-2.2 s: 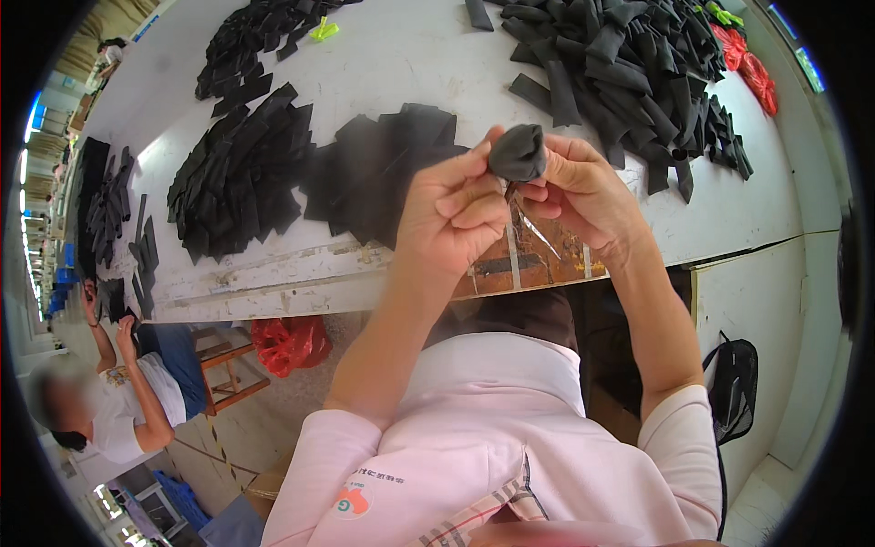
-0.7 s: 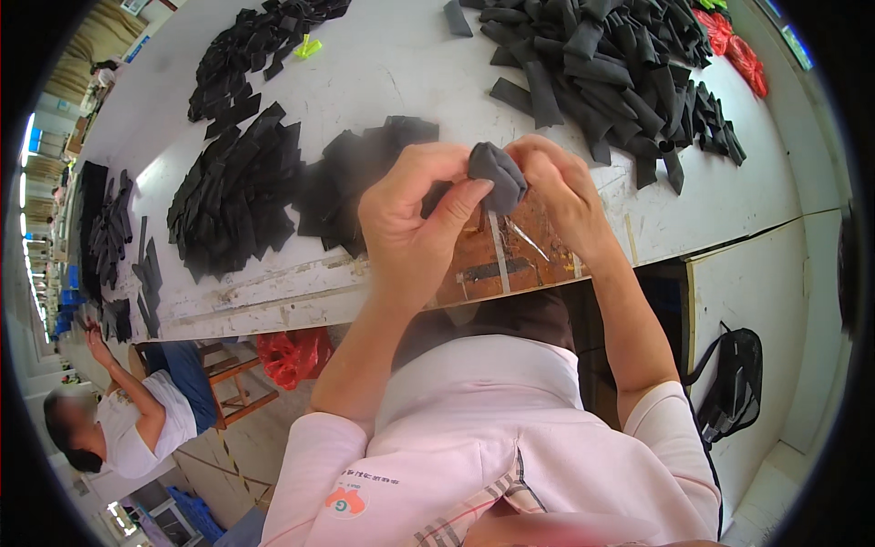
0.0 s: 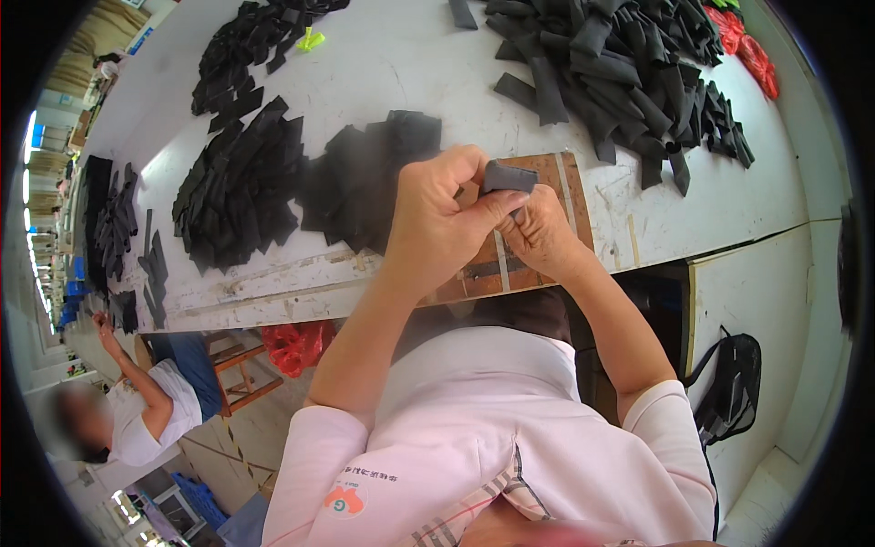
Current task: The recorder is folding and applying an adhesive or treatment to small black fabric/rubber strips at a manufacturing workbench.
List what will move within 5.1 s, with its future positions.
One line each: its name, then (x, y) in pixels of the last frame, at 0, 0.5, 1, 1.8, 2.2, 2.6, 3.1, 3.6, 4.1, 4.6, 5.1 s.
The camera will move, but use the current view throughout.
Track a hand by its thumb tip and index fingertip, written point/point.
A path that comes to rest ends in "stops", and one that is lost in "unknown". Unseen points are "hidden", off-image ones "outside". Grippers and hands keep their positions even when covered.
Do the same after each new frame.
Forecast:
black fabric sleeve: (507, 179) (450, 178) (479, 185) hidden hidden hidden hidden hidden hidden hidden hidden
black fabric sleeve: hidden hidden hidden (380, 177) (450, 239) (459, 244) (460, 245) (449, 233) (461, 247) (462, 228) (484, 266)
left hand: (502, 200)/(498, 187) (379, 165)/(403, 151) (392, 150)/(391, 139) (354, 187)/(356, 185) (393, 206)/(394, 199) (437, 247)/(438, 243) (440, 242)/(442, 234) (437, 248)/(439, 240) (459, 257)/(455, 231) (458, 242)/(455, 223) (503, 263)/(497, 229)
right hand: (484, 213)/(493, 212) (481, 224)/(507, 201) (487, 225)/(512, 215) (418, 264)/(430, 218) (439, 255)/(458, 252) (486, 258)/(486, 249) (484, 258)/(485, 251) (464, 257)/(465, 244) (487, 239)/(487, 236) (491, 224)/(489, 233) (502, 237)/(510, 246)

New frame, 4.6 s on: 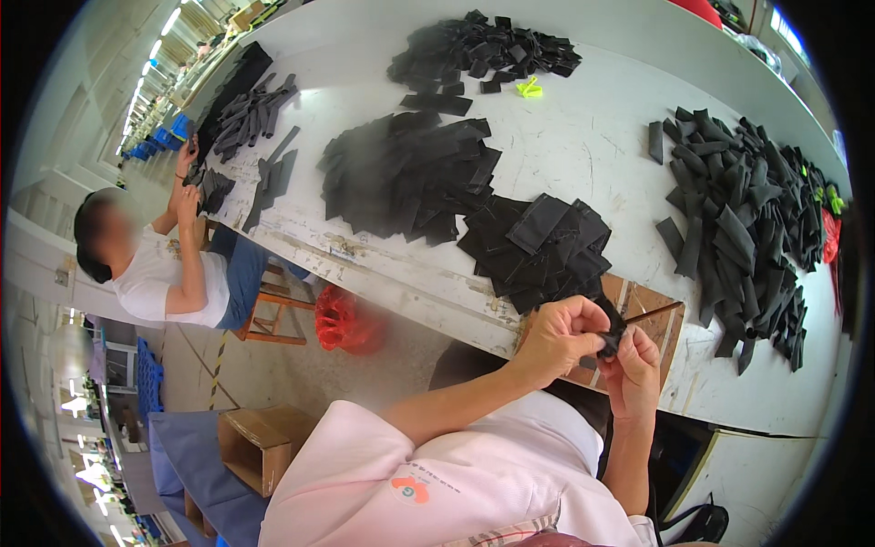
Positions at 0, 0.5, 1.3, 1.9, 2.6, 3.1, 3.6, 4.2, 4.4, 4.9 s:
black fabric sleeve: (610, 328) (618, 370) (607, 312) (597, 285) (623, 308) (596, 297) (765, 217) (705, 269) (685, 283) (685, 283)
black fabric sleeve: hidden hidden hidden hidden hidden hidden hidden (582, 320) (578, 338) (590, 369)
left hand: (593, 335)/(599, 320) (628, 367)/(637, 342) (618, 301)/(640, 293) (609, 292)/(615, 284) (666, 319)/(672, 305) (623, 274)/(631, 277) (545, 212)/(526, 194) (553, 319)/(554, 308) (552, 358)/(564, 329) (590, 320)/(593, 329)
right hand: (624, 335)/(618, 341) (640, 350)/(637, 358) (642, 297)/(635, 321) (628, 324)/(638, 307) (626, 326)/(632, 321) (610, 329)/(628, 336) (750, 236)/(705, 252) (581, 339)/(609, 316) (595, 354)/(593, 350) (602, 366)/(610, 363)

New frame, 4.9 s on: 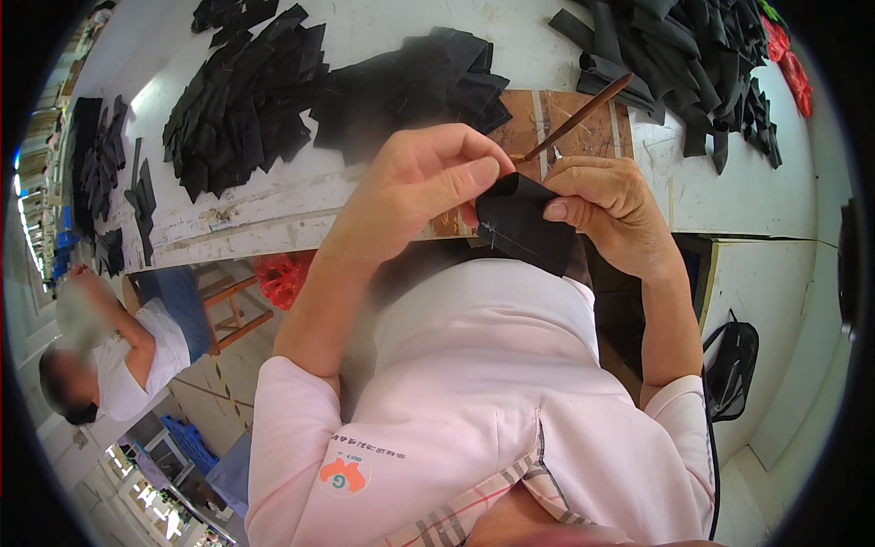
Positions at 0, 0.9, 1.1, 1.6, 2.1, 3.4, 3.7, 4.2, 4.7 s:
black fabric sleeve: (524, 223) (509, 186) (508, 177) (514, 178) (566, 193) (543, 99) (545, 118) (533, 103) (569, 108)
left hand: (486, 156)/(503, 166) (495, 192)/(493, 183) (494, 188)/(488, 174) (498, 202)/(495, 182) (550, 204)/(553, 185) (510, 87)/(558, 73) (547, 107)/(533, 74) (507, 108)/(508, 97) (593, 126)/(588, 109)
right hand: (541, 211)/(551, 203) (524, 200)/(520, 186) (527, 191)/(529, 184) (532, 186)/(528, 195) (582, 186)/(589, 191) (568, 79)/(561, 120) (556, 97)/(544, 128) (547, 149)/(575, 140) (548, 148)/(551, 137)

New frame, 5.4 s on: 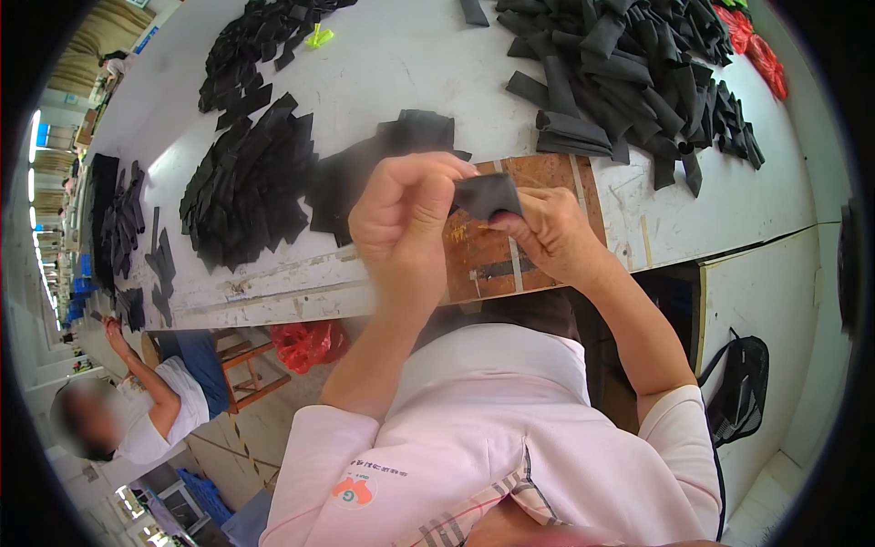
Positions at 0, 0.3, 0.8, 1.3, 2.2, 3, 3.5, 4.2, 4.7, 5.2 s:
black fabric sleeve: (484, 196) (574, 17) hidden hidden hidden hidden hidden hidden hidden hidden
black fabric sleeve: hidden hidden hidden hidden (498, 264) (483, 271) (499, 244) (493, 251) (512, 287) (501, 235)
left hand: (434, 179)/(452, 176) (411, 115)/(397, 108) (429, 144)/(419, 141) (426, 147)/(418, 142) (457, 253)/(454, 253) (469, 270)/(473, 260) (481, 268)/(480, 258) (485, 263)/(484, 241) (498, 286)/(513, 246) (481, 234)/(496, 208)
right hand: (484, 232)/(518, 227) (592, 10)/(556, 29) (563, 219)/(544, 244) (519, 257)/(514, 277) (487, 269)/(494, 260) (480, 319)/(499, 276) (492, 282)/(508, 255) (505, 250)/(504, 256) (522, 237)/(519, 252) (521, 214)/(526, 212)

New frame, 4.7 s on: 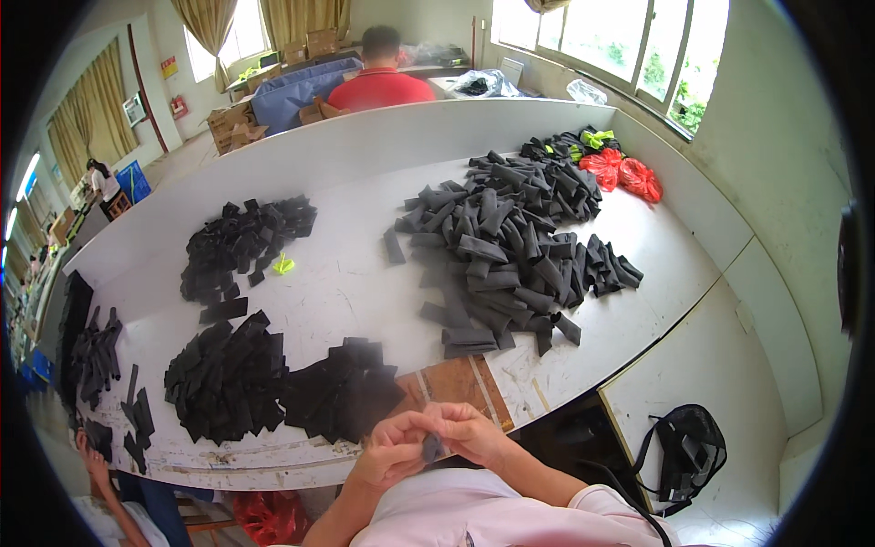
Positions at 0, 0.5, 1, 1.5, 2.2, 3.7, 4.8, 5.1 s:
black fabric sleeve: (432, 446) (421, 418) (408, 401) (406, 394) (414, 392) (430, 398) (409, 400) (408, 403)
left hand: (422, 446)/(427, 423) (410, 419)/(415, 403) (387, 390)/(406, 371) (385, 385)/(400, 370) (405, 397)/(404, 387) (419, 392)/(421, 387) (380, 390)/(391, 390) (376, 386)/(388, 386)
right hand: (433, 417)/(434, 426) (430, 404)/(433, 403) (417, 384)/(426, 398) (416, 379)/(423, 394) (425, 384)/(429, 374) (421, 414)/(426, 405) stops

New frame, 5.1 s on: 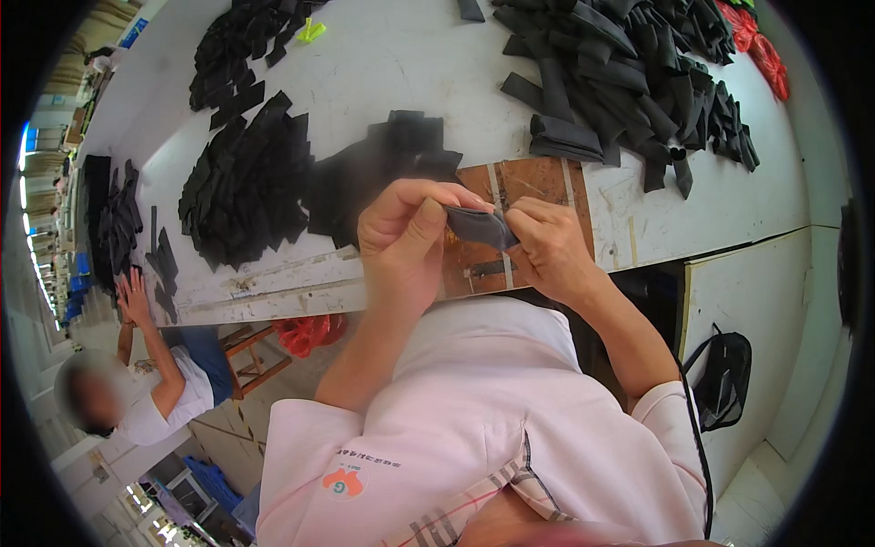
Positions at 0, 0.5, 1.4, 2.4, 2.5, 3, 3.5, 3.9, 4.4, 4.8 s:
black fabric sleeve: (481, 227) (643, 45) hidden hidden hidden hidden hidden hidden hidden hidden
black fabric sleeve: hidden hidden (457, 308) (510, 275) (501, 260) (503, 254) (501, 312) (498, 276) (491, 247) (537, 225)
left hand: (435, 203)/(455, 203) (372, 111)/(357, 106) (437, 293)/(427, 275) (468, 305)/(469, 295) (479, 302)/(476, 291) (485, 304)/(481, 285) (483, 331)/(499, 290) (498, 293)/(491, 286) (448, 208)/(489, 170) (510, 229)/(505, 178)
right hand: (494, 242)/(509, 234) (602, 75)/(559, 106) (454, 322)/(467, 302) (483, 324)/(504, 294) (482, 319)/(497, 291) (501, 287)/(502, 282) (511, 288)/(509, 297) (508, 282)/(518, 279) (516, 191)/(512, 213) (507, 174)/(504, 192)

